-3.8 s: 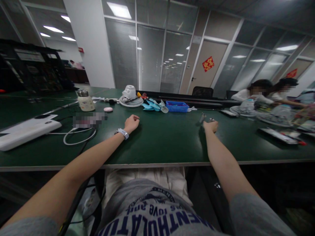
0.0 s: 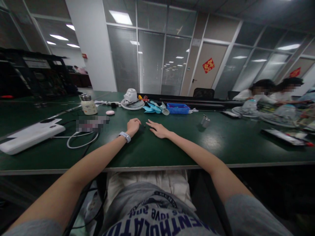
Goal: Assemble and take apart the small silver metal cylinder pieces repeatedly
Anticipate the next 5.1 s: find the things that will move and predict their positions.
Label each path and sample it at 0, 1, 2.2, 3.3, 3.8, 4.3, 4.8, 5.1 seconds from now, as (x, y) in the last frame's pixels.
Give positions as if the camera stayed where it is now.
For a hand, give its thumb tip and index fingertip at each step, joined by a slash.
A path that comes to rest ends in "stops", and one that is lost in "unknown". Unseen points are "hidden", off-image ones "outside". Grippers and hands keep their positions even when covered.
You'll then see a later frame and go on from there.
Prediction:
small silver metal cylinder: (207, 123) (207, 123) (207, 123) (207, 119) (153, 122) (154, 125) (164, 118) (206, 116)
tiny dark metal pin: (145, 127) (209, 116) (206, 117) hidden hidden hidden hidden hidden
left hand: (137, 124)/(141, 125) (137, 124)/(141, 125) (138, 124)/(142, 125) (137, 125)/(142, 125) (141, 123)/(145, 123) (152, 121)/(151, 119) (146, 125)/(145, 122) (146, 125)/(145, 122)
right hand: (150, 129)/(145, 123) (211, 115)/(211, 115) (209, 118)/(210, 118) (202, 119)/(206, 118) (151, 125)/(153, 120) (148, 129)/(149, 123) (160, 121)/(163, 117) (201, 116)/(207, 115)

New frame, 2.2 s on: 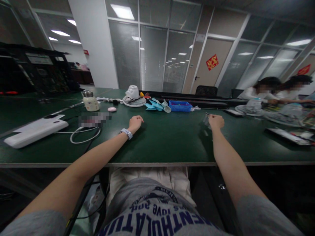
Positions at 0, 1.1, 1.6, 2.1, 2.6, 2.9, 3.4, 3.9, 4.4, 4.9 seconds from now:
small silver metal cylinder: (207, 120) (209, 117) (155, 119) (155, 122) (165, 116) (208, 114) (211, 118) (214, 122) hidden hidden
tiny dark metal pin: (208, 115) hidden hidden hidden hidden hidden (145, 123) (143, 123) (201, 106) hidden
left hand: (139, 121)/(143, 122) (139, 122)/(143, 122) (142, 120)/(147, 120) (153, 118)/(153, 116) (147, 123)/(146, 119) (147, 123)/(146, 119) (136, 113)/(134, 113) (135, 115)/(131, 113) (136, 116)/(132, 113) (137, 116)/(133, 114)
right hand: (211, 116)/(212, 116) (204, 117)/(208, 116) (152, 122)/(155, 118) (150, 126)/(151, 120) (161, 118)/(164, 114) (203, 114)/(209, 113) (205, 113)/(219, 109) (143, 124)/(141, 123) (201, 108)/(201, 106) (217, 115)/(217, 114)

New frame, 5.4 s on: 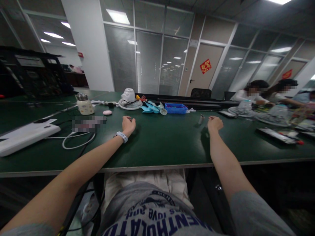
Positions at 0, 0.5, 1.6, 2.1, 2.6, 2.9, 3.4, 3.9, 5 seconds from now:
small silver metal cylinder: hidden (210, 121) (148, 123) (193, 110) (200, 117) (205, 123) stops
tiny dark metal pin: hidden hidden hidden hidden (141, 125) (141, 125) (141, 125) (141, 125) (210, 114)
left hand: (133, 119)/(130, 118) (134, 120)/(131, 118) (143, 118)/(140, 114) (141, 117)/(137, 117) (125, 110)/(126, 114) (123, 89)/(125, 97) (135, 94)/(133, 98) (134, 104)/(134, 103) (131, 121)/(132, 120)
right hand: (211, 118)/(211, 117) (204, 120)/(210, 119) (144, 127)/(146, 121) (190, 110)/(194, 108) (204, 114)/(213, 113) (132, 124)/(132, 117) (102, 132)/(103, 130) (134, 132)/(132, 125) (211, 117)/(209, 114)

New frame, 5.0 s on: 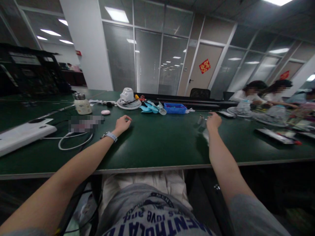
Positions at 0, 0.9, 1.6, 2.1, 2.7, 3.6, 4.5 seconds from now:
small silver metal cylinder: (206, 123) (206, 121) (163, 117) (150, 125) (158, 120) (203, 122) (203, 122)
tiny dark metal pin: (209, 115) hidden hidden hidden hidden (141, 127) (179, 111)
left hand: (129, 121)/(130, 121) (130, 123)/(132, 121) (137, 120)/(137, 119) (148, 120)/(148, 117) (143, 127)/(141, 124) (131, 119)/(135, 119) (134, 121)/(137, 121)
right hand: (210, 118)/(209, 114) (203, 119)/(209, 116) (159, 118)/(160, 113) (145, 128)/(145, 123) (153, 122)/(155, 118) (183, 111)/(186, 106) (179, 114)/(177, 112)

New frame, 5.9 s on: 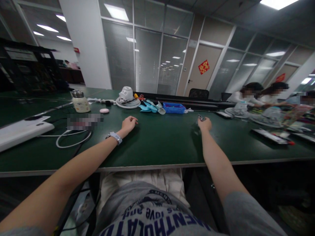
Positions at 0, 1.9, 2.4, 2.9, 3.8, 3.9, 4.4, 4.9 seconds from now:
small silver metal cylinder: (202, 119) (147, 120) (167, 113) hidden hidden (195, 122) (195, 122) (174, 120)
tiny dark metal pin: hidden hidden (138, 124) (138, 124) (185, 109) (198, 113) (197, 117) hidden
right hand: (199, 119)/(204, 118) (143, 123)/(146, 118) (166, 116)/(169, 112) (194, 118)/(201, 116) (184, 110)/(184, 110) (198, 112)/(198, 112) (198, 118)/(198, 118) unknown

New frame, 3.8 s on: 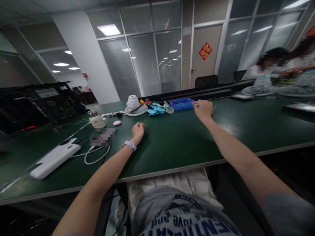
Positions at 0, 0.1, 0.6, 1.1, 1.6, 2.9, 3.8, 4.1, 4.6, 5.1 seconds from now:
small silver metal cylinder: hidden (209, 114) (209, 114) (185, 118) (157, 122) (180, 112) (214, 111) stops
tiny dark metal pin: (193, 103) (209, 103) (210, 108) hidden hidden hidden (148, 131) (150, 131) (199, 101) hidden
left hand: (140, 125)/(145, 126) (140, 126)/(145, 126) (141, 126)/(145, 126) (141, 126)/(144, 125) (150, 122)/(149, 120) (148, 124)/(146, 123) (141, 125)/(142, 123) stops
right hand: (192, 105)/(192, 105) (209, 103)/(209, 103) (210, 108)/(210, 109) unknown

